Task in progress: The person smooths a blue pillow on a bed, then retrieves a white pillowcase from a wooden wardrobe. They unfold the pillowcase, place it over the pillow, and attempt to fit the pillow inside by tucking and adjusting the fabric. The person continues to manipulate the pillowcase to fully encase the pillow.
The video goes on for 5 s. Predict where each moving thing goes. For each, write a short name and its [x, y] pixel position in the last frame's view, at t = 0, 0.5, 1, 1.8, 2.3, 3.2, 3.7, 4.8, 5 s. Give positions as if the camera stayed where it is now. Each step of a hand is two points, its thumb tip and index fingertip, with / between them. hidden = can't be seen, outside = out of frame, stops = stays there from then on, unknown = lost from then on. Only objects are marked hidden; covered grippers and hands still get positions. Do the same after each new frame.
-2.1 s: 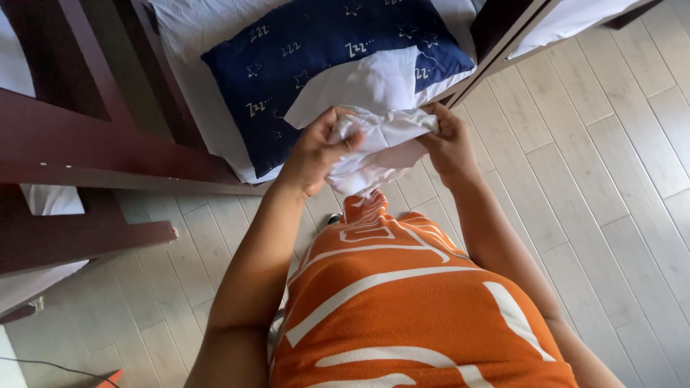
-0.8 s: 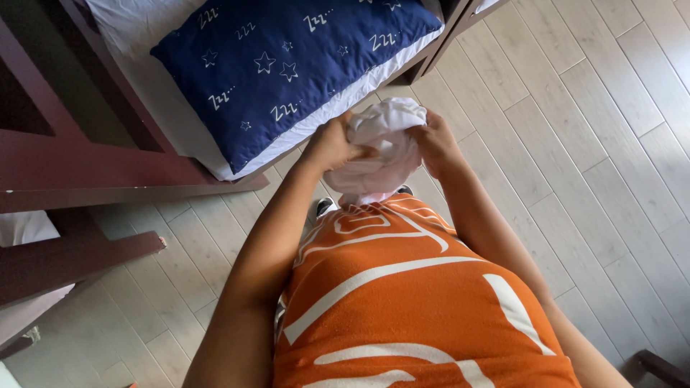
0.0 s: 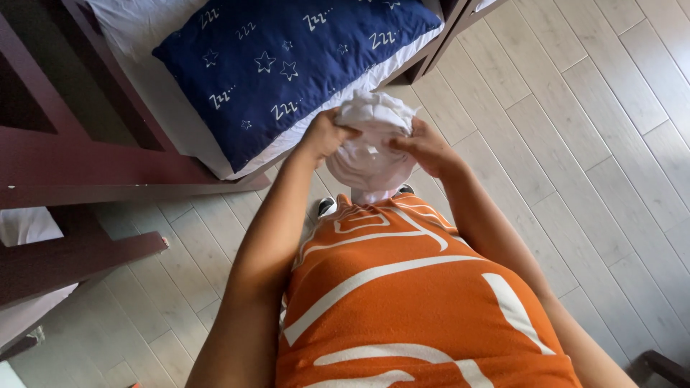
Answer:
white pillowcase: [371, 145] [373, 148] [376, 146] [374, 146] [373, 143] [373, 142] [375, 143] [400, 137] [412, 128]
left hand: [364, 141]/[360, 122] [356, 144]/[353, 130] [364, 147]/[356, 130] [357, 130]/[361, 112] [355, 129]/[355, 119] [362, 136]/[368, 106] [373, 141]/[364, 97] [395, 88]/[387, 60] [370, 122]/[378, 134]
right hand: [390, 135]/[384, 125] [388, 139]/[383, 120] [396, 137]/[389, 116] [380, 145]/[378, 124] [378, 146]/[378, 122] [382, 132]/[378, 127] [407, 117]/[369, 118] [400, 133]/[387, 105] [463, 87]/[444, 64]

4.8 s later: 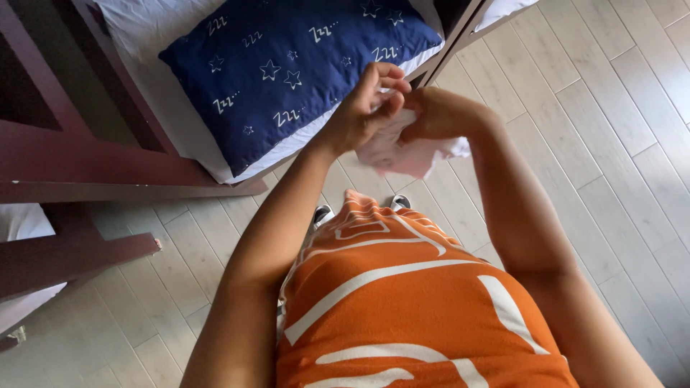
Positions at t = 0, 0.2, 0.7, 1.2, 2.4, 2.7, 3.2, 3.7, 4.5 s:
white pillowcase: [404, 148] [416, 140] [396, 129] [390, 143] [401, 142] [402, 146] [398, 144] [382, 142] [380, 143]
left hand: [403, 101]/[395, 74] [374, 133]/[382, 144] [401, 78]/[409, 92] [380, 92]/[389, 91] [363, 124]/[375, 111] [389, 150]/[387, 131] [377, 133]/[378, 134] [352, 108]/[358, 94] [368, 137]/[368, 121]
right hand: [405, 144]/[393, 117] [467, 103]/[449, 80] [410, 123]/[408, 97] [422, 120]/[412, 118] [430, 130]/[421, 123] [430, 131]/[421, 126] [425, 130]/[417, 128] [406, 135]/[399, 132] [398, 135]/[396, 128]

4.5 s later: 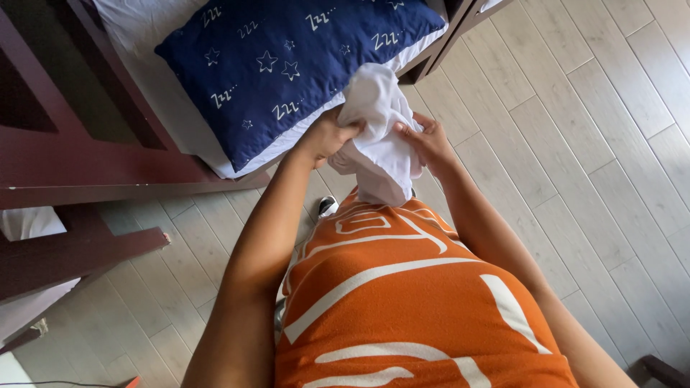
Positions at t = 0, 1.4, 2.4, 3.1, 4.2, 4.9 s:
left hand: [365, 127]/[365, 110] [384, 158]/[383, 121] [370, 149]/[360, 109] [375, 167]/[367, 127] [382, 176]/[381, 137] [375, 135]/[383, 118]
right hand: [396, 124]/[394, 116] [386, 122]/[390, 112] [381, 152]/[377, 120] [383, 140]/[384, 103] [388, 130]/[385, 91] [391, 154]/[385, 111]

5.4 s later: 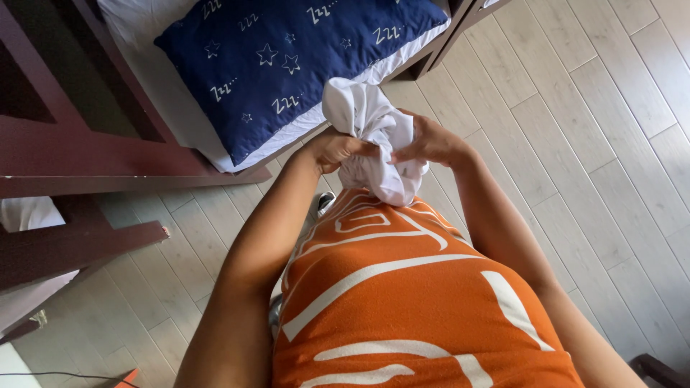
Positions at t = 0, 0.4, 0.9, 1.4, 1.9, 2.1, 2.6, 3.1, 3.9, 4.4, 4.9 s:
white pillowcase: [376, 138] [375, 129] [378, 132] [370, 128] [366, 122] [366, 126] [366, 121] [372, 127] [361, 132] [370, 125] [372, 117]
left hand: [379, 153]/[390, 132] [373, 142]/[380, 105] [378, 132]/[387, 116] [338, 115]/[339, 110] [348, 108]/[349, 92] [349, 111]/[350, 93] [347, 105]/[345, 85] [347, 109]/[346, 90] [307, 131]/[310, 99] [365, 128]/[356, 101] [347, 104]/[349, 80]
right hand: [388, 164]/[380, 114] [397, 134]/[400, 103] [395, 154]/[394, 105] [412, 129]/[394, 115] [405, 141]/[392, 124] [400, 144]/[381, 128] [403, 140]/[390, 124] [421, 148]/[401, 135] [428, 156]/[399, 131] [397, 148]/[385, 122] [413, 116]/[393, 101]

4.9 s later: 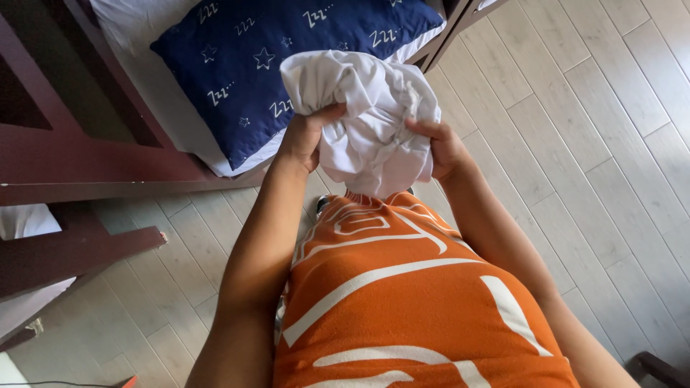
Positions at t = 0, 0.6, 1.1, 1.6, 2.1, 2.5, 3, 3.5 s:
white pillowcase: [369, 121] [368, 135] [368, 138] [368, 136] [367, 131] [365, 126] [359, 114] [351, 99]
left hand: [344, 109]/[345, 85] [359, 119]/[362, 96] [361, 126]/[364, 104] [322, 128]/[330, 105] [283, 119]/[275, 108] [297, 123]/[290, 122] [293, 117]/[295, 100] [264, 87]/[258, 68]
right hand: [409, 120]/[390, 105] [393, 142]/[378, 127] [377, 166]/[367, 144] [429, 141]/[408, 120] [440, 126]/[444, 93] [438, 124]/[426, 98] [428, 138]/[425, 111] [425, 124]/[425, 107]

